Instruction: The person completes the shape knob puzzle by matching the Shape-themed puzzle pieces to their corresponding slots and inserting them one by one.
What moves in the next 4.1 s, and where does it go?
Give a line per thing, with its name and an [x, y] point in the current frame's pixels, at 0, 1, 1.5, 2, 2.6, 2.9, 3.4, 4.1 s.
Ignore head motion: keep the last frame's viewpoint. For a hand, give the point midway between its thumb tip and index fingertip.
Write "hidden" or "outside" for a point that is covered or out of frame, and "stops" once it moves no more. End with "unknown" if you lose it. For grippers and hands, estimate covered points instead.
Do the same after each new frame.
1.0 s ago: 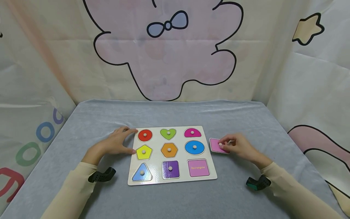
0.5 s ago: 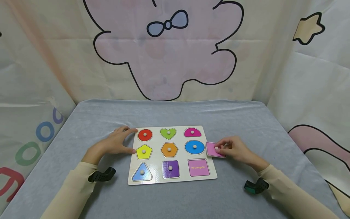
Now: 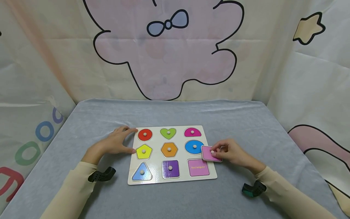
pink rectangle puzzle piece: [212, 154] [203, 159] [199, 165] [199, 166] [199, 167] [199, 167] [198, 167] hidden
right hand: [214, 155] [205, 161] [201, 166] [201, 167] stops

